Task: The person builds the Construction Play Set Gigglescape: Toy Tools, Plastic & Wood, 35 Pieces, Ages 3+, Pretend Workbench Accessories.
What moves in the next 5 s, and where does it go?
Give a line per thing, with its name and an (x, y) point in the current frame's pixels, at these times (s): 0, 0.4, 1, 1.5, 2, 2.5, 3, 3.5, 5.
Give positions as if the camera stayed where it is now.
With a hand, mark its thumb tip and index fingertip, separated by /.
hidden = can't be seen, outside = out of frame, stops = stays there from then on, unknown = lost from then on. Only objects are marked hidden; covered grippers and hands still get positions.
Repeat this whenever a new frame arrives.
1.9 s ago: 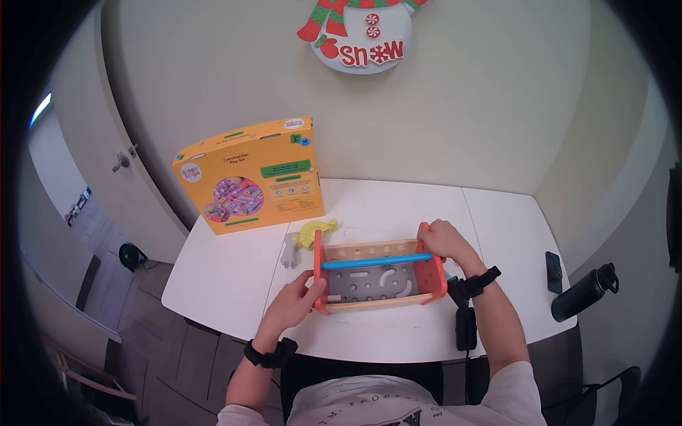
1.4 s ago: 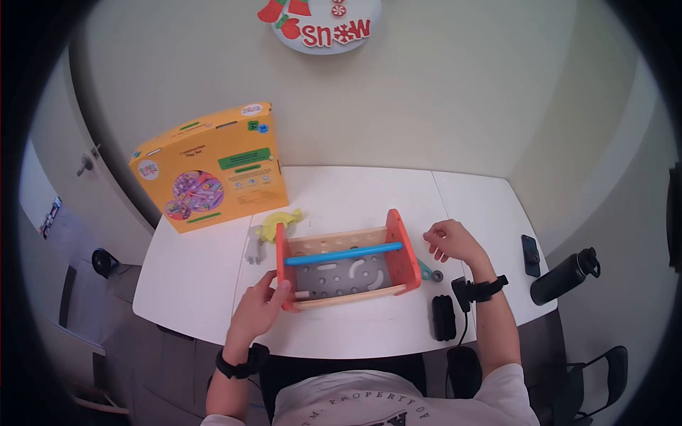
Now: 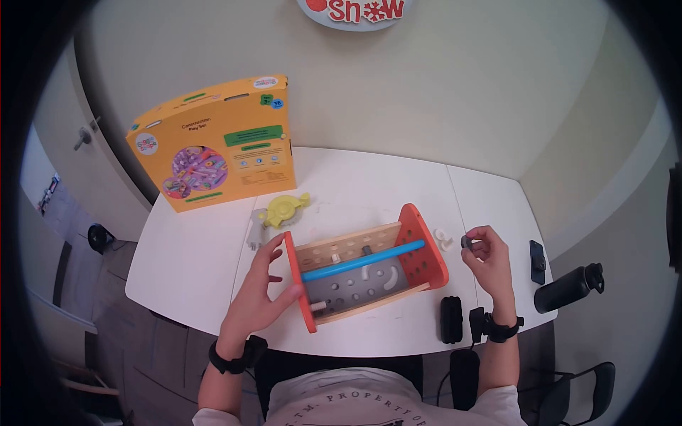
toy toolbox workbench with orange ends and blue handle: (362, 272) (365, 280) (363, 292) (361, 288) (362, 287) stops
gray toy nut: (467, 243) (414, 299) (394, 281) (365, 267) (354, 268) stops
left hand: (300, 288)/(280, 239) (311, 295)/(289, 247) (325, 338)/(287, 307) (340, 357)/(297, 334) (336, 357)/(311, 333) (332, 353)/(314, 335) (331, 357)/(315, 334) (334, 291)/(317, 253) (334, 289)/(328, 255)
right hand: (464, 251)/(468, 236) (411, 309)/(408, 288) (387, 285)/(383, 272) (371, 278)/(364, 263) (353, 281)/(355, 261) (349, 280)/(353, 261) (345, 270)/(351, 261) (346, 277)/(350, 261) (352, 266)/(354, 265)

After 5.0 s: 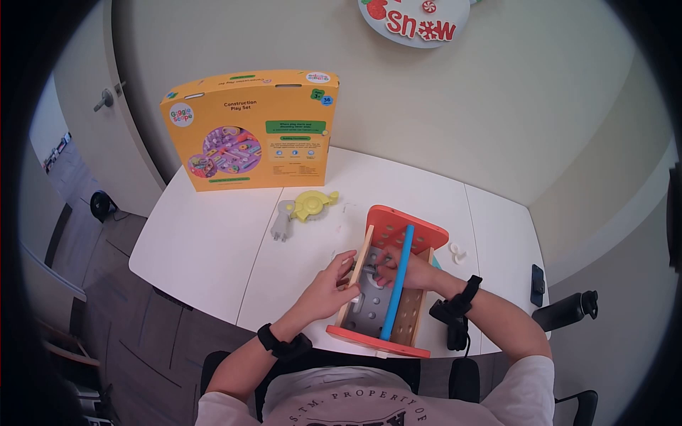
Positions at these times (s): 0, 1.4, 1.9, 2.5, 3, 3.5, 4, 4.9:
right hand: (376, 267)/(375, 266) (369, 273)/(377, 272) (373, 277)/(378, 264) (376, 263)/(377, 267) (380, 285)/(371, 263) (390, 297)/(379, 263) (383, 293)/(376, 259) (380, 301)/(373, 266)

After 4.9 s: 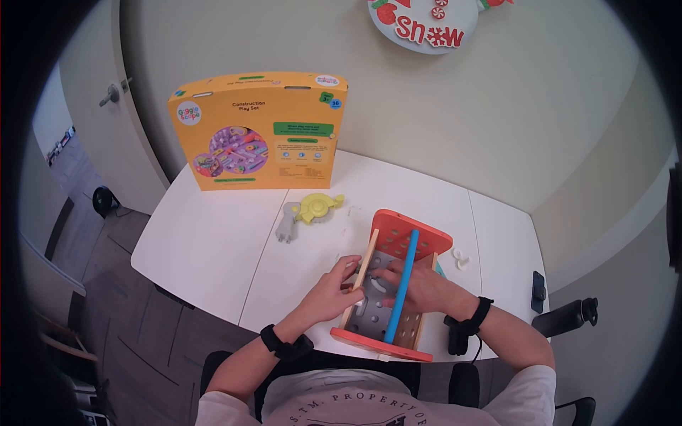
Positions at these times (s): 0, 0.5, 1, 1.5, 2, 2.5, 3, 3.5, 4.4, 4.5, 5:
toy toolbox workbench with orange ends and blue handle: (390, 288) (390, 288) (391, 288) (390, 288) (389, 288) (402, 288) (400, 287) (384, 268) (400, 277) stops
gray toy nut: (375, 274) (375, 273) (373, 273) (372, 273) (373, 272) (373, 272) (375, 268) (376, 247) (404, 261) stops
white toy nut: (458, 255) (458, 255) (458, 255) (458, 255) (458, 255) (458, 255) (462, 246) (466, 237) (380, 299) (376, 299) (357, 298)
right hand: (384, 305)/(378, 270) (386, 290)/(384, 261) (386, 301)/(375, 274) (387, 289)/(382, 260) (396, 296)/(386, 270) (470, 259)/(469, 248) (457, 261)/(457, 249) (463, 243)/(464, 231) (380, 310)/(378, 294) (376, 310)/(372, 294) (356, 304)/(354, 297)

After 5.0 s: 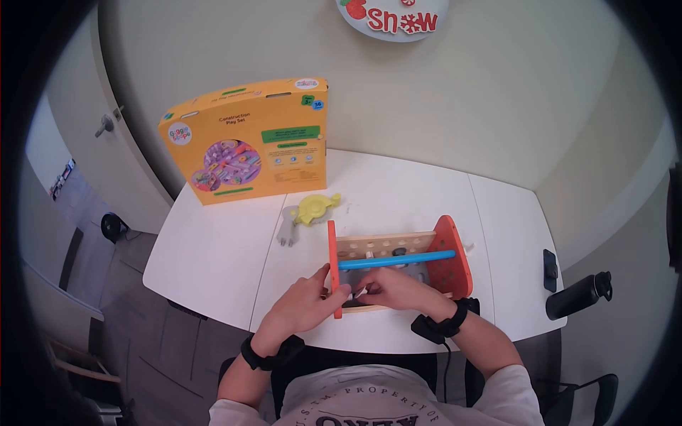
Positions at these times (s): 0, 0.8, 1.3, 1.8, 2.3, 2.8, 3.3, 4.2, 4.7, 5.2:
right hand: (360, 299)/(358, 293) (351, 295)/(353, 292) (350, 290)/(351, 294) (351, 291)/(354, 295) (349, 289)/(351, 292) (351, 301)/(352, 294) (353, 300)/(353, 293) (350, 293)/(349, 285) (358, 293)/(347, 288) (360, 292)/(347, 279)

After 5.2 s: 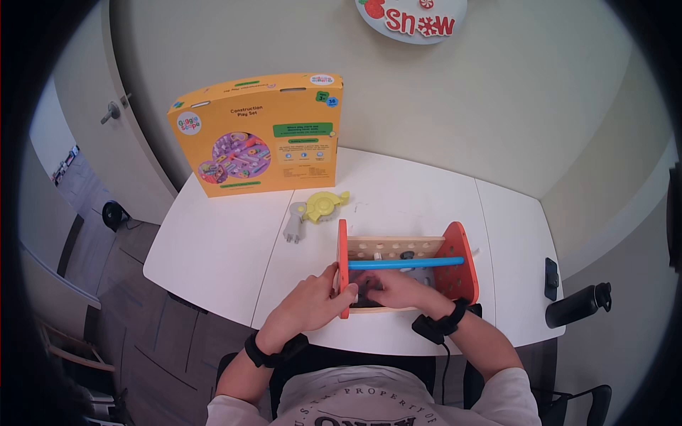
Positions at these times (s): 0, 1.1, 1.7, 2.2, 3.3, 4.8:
left hand: (357, 289)/(341, 273) (357, 289)/(342, 274) (356, 290)/(340, 274) (358, 289)/(341, 275) (355, 281)/(336, 264) (345, 261)/(342, 266)
right hand: (366, 292)/(353, 279) (366, 299)/(351, 275) (366, 297)/(361, 289) (366, 298)/(362, 288) (385, 300)/(382, 287) (470, 243)/(449, 256)

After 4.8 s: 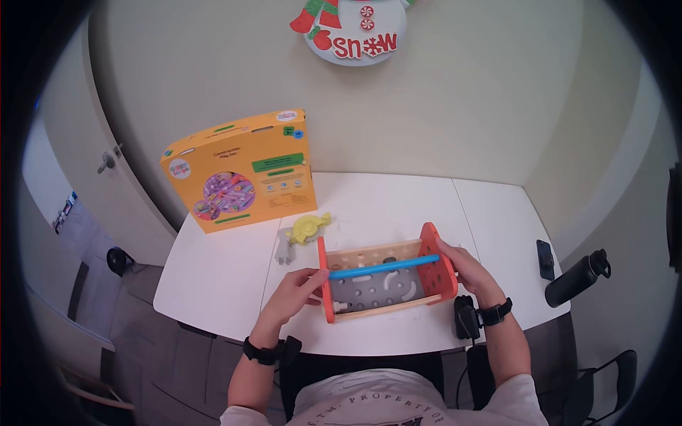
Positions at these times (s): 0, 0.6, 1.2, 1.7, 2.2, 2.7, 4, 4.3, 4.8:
toy toolbox workbench with orange ends and blue handle: (384, 277) (388, 258) (380, 255) (376, 248) (376, 253) (372, 262) (376, 258) stops
white toy nut: (337, 307) (333, 272) hidden hidden hidden hidden hidden hidden hidden
yellow and gray toy circular saw: (304, 231) (304, 231) (304, 231) (304, 231) (304, 231) (304, 231) (315, 221) (331, 244) (330, 253)
left hand: (325, 271)/(327, 277) (326, 280)/(323, 256) (320, 295)/(314, 267) (325, 298)/(317, 276) (329, 308)/(323, 286) (321, 321)/(321, 310) (312, 240)/(304, 211) (320, 248)/(316, 220) (322, 256)/(316, 234)
right hand: (439, 238)/(427, 255) (458, 239)/(441, 239) (434, 278)/(436, 258) (424, 286)/(428, 266) (424, 286)/(428, 269) (429, 274)/(427, 262) (430, 268)/(428, 257) (429, 269)/(428, 258) (425, 271)/(427, 257)

